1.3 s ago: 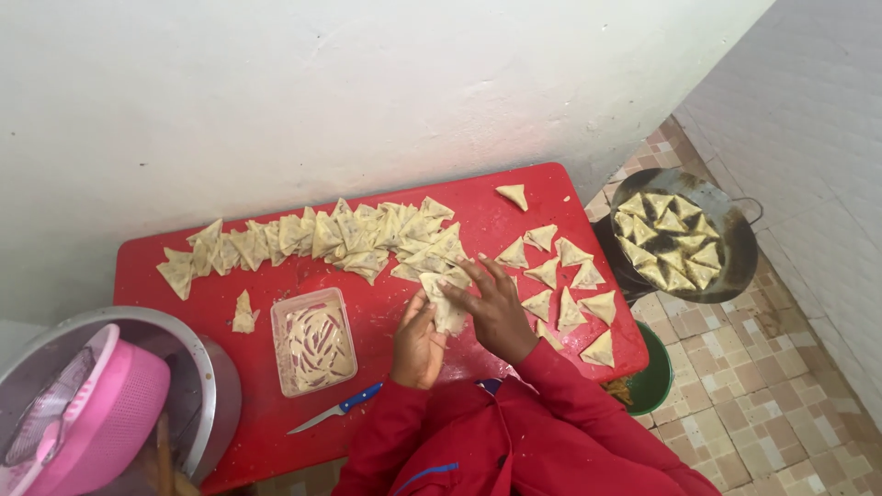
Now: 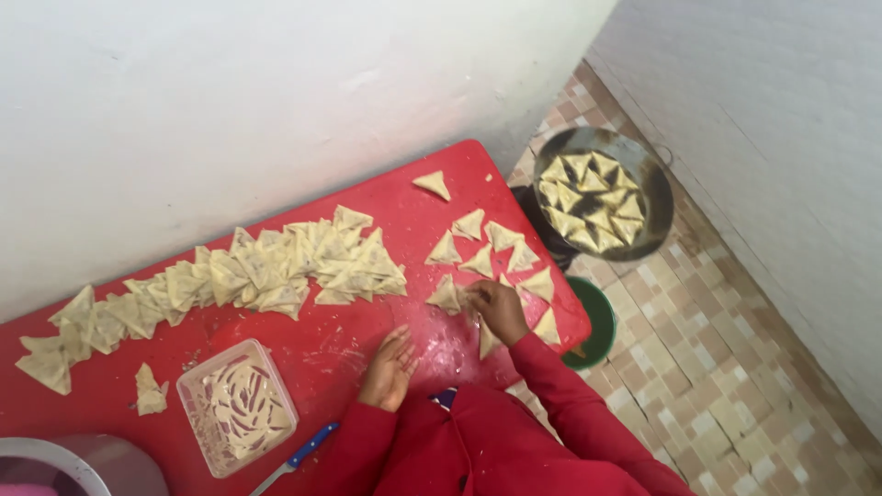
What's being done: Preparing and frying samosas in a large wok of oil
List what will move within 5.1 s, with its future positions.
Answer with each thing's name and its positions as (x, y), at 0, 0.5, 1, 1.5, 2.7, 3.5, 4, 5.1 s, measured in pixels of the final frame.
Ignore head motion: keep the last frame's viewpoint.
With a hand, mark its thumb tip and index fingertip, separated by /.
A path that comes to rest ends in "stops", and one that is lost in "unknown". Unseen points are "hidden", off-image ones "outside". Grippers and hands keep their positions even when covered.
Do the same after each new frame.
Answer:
smooth triangular raw samosa: (433, 183) (433, 183) (452, 174) (451, 190) stops
folded raw samosa: hidden hidden hidden (339, 238) (503, 305) (477, 342) stops
folded raw samosa: hidden hidden hidden hidden (398, 252) (421, 354) (436, 311) (430, 266)
folded raw samosa: (393, 282) (393, 282) (393, 282) (393, 282) (393, 282) (393, 282) (393, 282) (440, 330)
left hand: (404, 336)/(404, 325) (355, 342)/(357, 334) (353, 345)/(356, 340) (346, 345)/(348, 340) (399, 266)/(387, 254) (422, 348)/(417, 339) (406, 352)/(402, 344) (370, 365)/(368, 359)
right hand: (468, 296)/(465, 289) (449, 199)/(448, 190) (451, 183)/(460, 178) (346, 251)/(334, 238) (498, 318)/(507, 313) (474, 354)/(478, 341) (445, 312)/(446, 307) (460, 337)/(457, 321)

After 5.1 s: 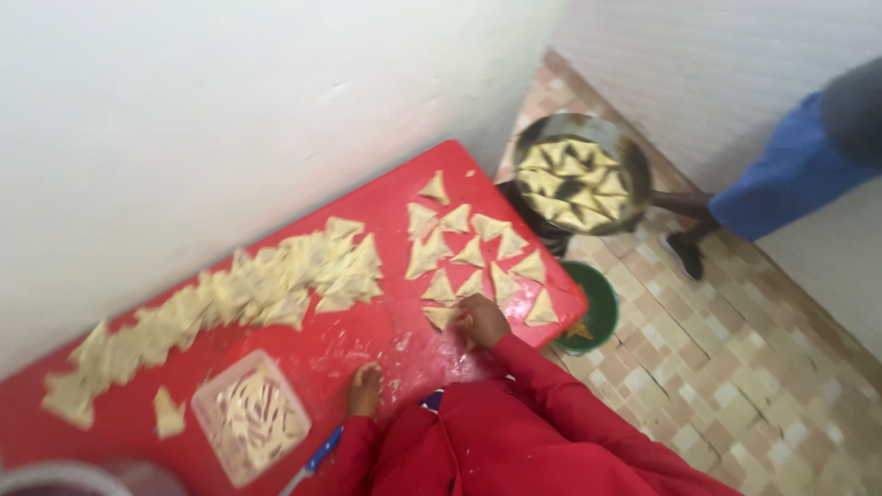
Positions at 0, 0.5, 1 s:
left hand: (378, 361)/(377, 357) (356, 395)/(346, 379) (356, 379)/(358, 374)
right hand: (462, 323)/(457, 307) (505, 357)/(503, 354) (504, 339)/(503, 334)

